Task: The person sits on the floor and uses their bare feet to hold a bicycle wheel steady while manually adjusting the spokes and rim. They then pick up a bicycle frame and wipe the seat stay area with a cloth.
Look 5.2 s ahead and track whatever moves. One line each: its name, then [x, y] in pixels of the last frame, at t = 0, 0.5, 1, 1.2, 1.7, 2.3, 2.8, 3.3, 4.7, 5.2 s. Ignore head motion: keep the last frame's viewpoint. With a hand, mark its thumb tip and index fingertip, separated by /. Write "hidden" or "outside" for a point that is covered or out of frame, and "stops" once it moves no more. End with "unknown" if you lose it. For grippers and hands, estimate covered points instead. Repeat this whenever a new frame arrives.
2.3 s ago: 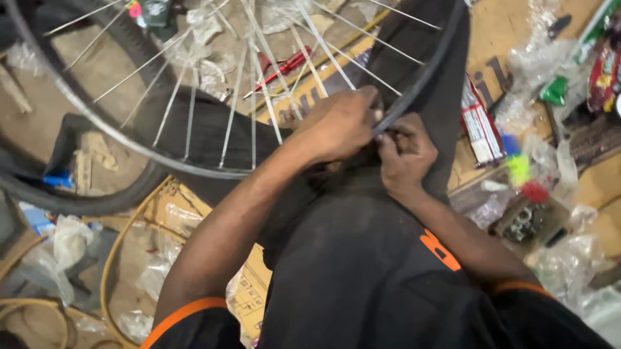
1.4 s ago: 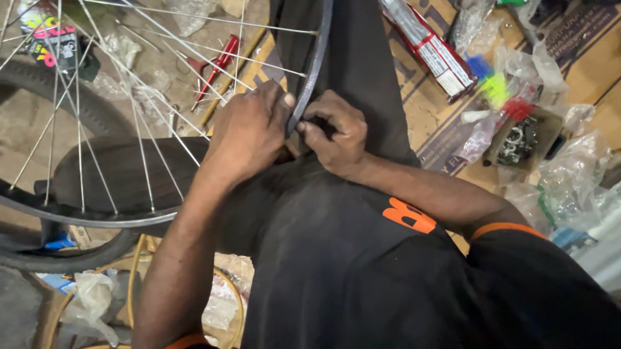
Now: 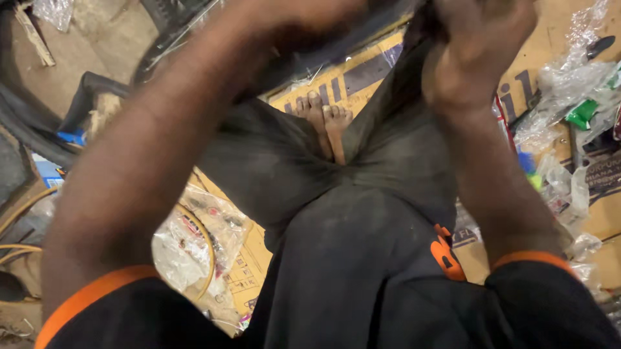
spoked bicycle wheel: hidden hidden [343, 24] outside outside outside outside outside outside outside

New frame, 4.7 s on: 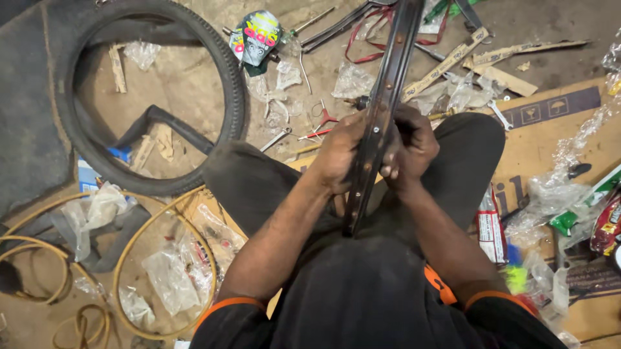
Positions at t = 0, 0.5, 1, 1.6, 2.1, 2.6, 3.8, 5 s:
spoked bicycle wheel: [383, 102] [382, 95] [381, 94] [381, 82] [368, 89] [348, 102] stops
left hand: [368, 114]/[387, 130] [360, 115]/[379, 130] [359, 103]/[379, 133] [363, 109]/[377, 133] [335, 109]/[361, 115] [334, 118]/[332, 91] [332, 122]/[330, 96] [331, 126]/[323, 92]
right hand: [393, 122]/[398, 110] [388, 127]/[391, 110] [386, 125]/[389, 109] [384, 126]/[385, 110] [372, 121]/[370, 107] [354, 113]/[342, 103] [343, 138]/[348, 126] [326, 121]/[332, 107]

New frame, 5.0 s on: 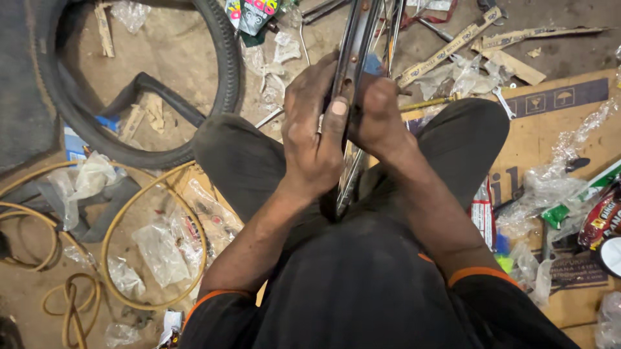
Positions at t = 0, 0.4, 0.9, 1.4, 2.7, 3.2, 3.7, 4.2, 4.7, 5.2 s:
spoked bicycle wheel: [357, 78] [358, 80] [374, 79] [365, 81] [391, 88] [390, 79] [366, 92] [386, 84] [374, 88] [383, 80]
round metal spoke wrench: hidden [359, 112] [376, 115] [366, 116] hidden [447, 13] [414, 38] [411, 80] [437, 76] [422, 18]
left hand: [340, 106]/[335, 67] [341, 107]/[337, 73] [351, 112]/[347, 79] [345, 127]/[338, 82] [373, 197]/[365, 157] [387, 148]/[352, 80] [381, 156]/[371, 110] [379, 171]/[344, 116] [382, 147]/[351, 91] [380, 176]/[347, 123]
right hand: [333, 101]/[341, 85] [343, 119]/[345, 102] [357, 126]/[361, 99] [347, 107]/[359, 100] [431, 16]/[425, 15] [464, 10]/[455, 9] [424, 41]/[416, 40] [417, 86]/[409, 82] [450, 71]/[443, 68] [431, 17]/[423, 21]

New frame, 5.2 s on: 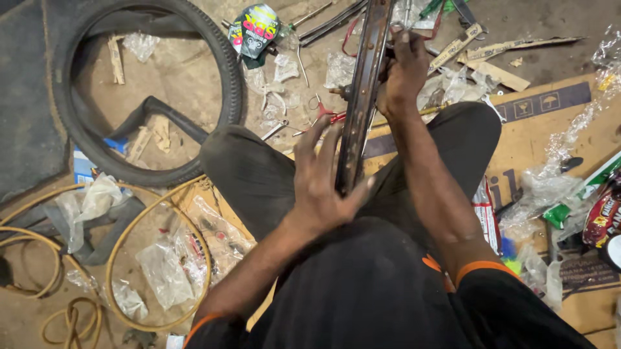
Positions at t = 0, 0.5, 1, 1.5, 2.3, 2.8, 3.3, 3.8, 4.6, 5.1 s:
spoked bicycle wheel: [365, 89] [366, 89] [347, 89] [343, 85] [348, 85] [349, 83] [349, 82] [356, 83] [345, 86] [348, 75]
round metal spoke wrench: [396, 34] [374, 65] [348, 103] [342, 120] [346, 130] [359, 125] [361, 123] hidden hidden hidden
left hand: [368, 176]/[333, 127] [366, 179]/[344, 137] [332, 96]/[330, 64] [324, 104]/[324, 75] [329, 116]/[326, 85] [334, 116]/[337, 88] [336, 117]/[334, 87] [339, 123]/[333, 90] [328, 123]/[322, 92] [335, 113]/[326, 85]
right hand: [404, 33]/[397, 37] [381, 91]/[381, 81] [354, 113]/[346, 100] [340, 131]/[336, 95] [330, 130]/[328, 106] [349, 135]/[352, 115] [345, 132]/[350, 113] [343, 130]/[345, 114] [341, 126]/[342, 115] [352, 112]/[354, 99]

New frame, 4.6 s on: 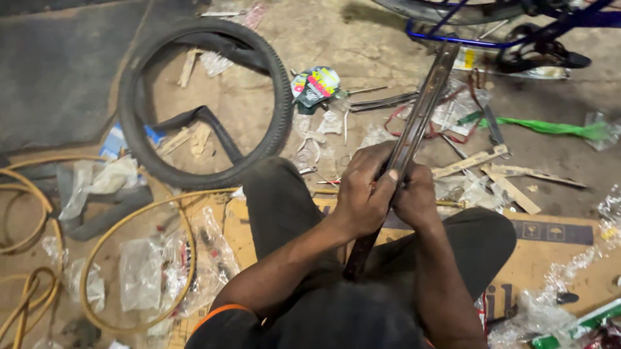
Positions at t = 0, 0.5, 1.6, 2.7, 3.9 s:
left hand: [391, 173]/[395, 147] [398, 167]/[398, 143] [402, 166]/[402, 141] [388, 158]/[390, 134] [389, 162]/[388, 139]
right hand: [386, 181]/[390, 173] [398, 174]/[402, 164] [398, 174]/[402, 162] [388, 180]/[393, 169] [386, 183]/[383, 156]

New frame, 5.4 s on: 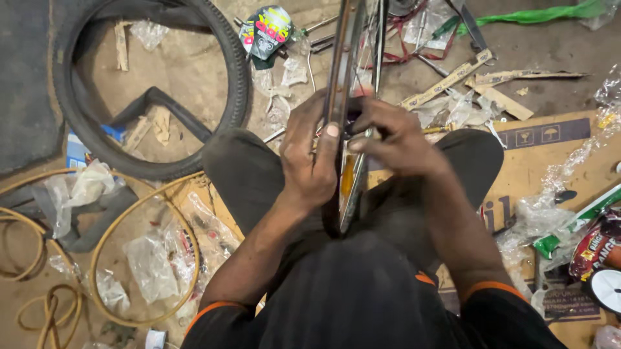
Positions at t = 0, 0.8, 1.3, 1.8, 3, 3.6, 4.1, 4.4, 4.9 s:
spoked bicycle wheel: [347, 102] [347, 104] [353, 104] [361, 100] [357, 113] [378, 105] [357, 101] stops
round metal spoke wrench: [359, 131] [357, 117] [362, 112] [367, 129] [369, 115] [365, 113] [361, 111] [356, 107] [357, 113]
left hand: [334, 125]/[338, 95] [321, 120]/[328, 89] [339, 120]/[334, 94] [347, 123]/[342, 98] [377, 2]/[371, 17] [362, 177]/[350, 131] [349, 97]/[338, 60] [344, 101]/[343, 68] [344, 103]/[340, 74]
right hand: [347, 141]/[356, 131] [348, 133]/[337, 112] [351, 122]/[361, 108] [355, 140]/[354, 104] [371, 111]/[373, 102] [386, 107]/[388, 97] [359, 112]/[353, 93] [352, 114]/[360, 104] [345, 117]/[348, 92]

